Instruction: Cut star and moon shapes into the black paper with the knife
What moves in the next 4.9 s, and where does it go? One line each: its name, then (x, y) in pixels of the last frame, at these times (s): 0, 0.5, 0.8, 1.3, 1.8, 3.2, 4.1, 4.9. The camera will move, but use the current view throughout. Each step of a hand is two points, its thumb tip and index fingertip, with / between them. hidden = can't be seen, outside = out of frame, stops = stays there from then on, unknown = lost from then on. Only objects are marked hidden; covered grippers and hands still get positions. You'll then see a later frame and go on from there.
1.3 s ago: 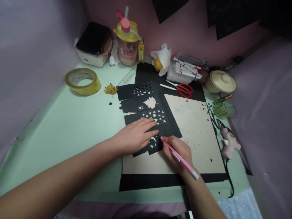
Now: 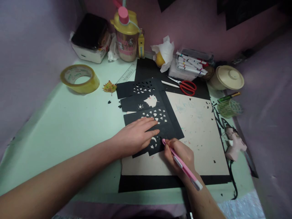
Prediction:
pink pen-style craft knife: (182, 164) (182, 162) (184, 158) (187, 156) (189, 156) (188, 150) stops
left hand: (150, 137)/(158, 132) (150, 137)/(158, 132) (150, 137)/(158, 132) (150, 138)/(158, 132) (151, 138)/(157, 130) (152, 138)/(155, 131) (144, 139)/(157, 137) (144, 139)/(156, 137)
right hand: (167, 144)/(166, 150) (167, 144)/(164, 147) (167, 142)/(165, 144) stops

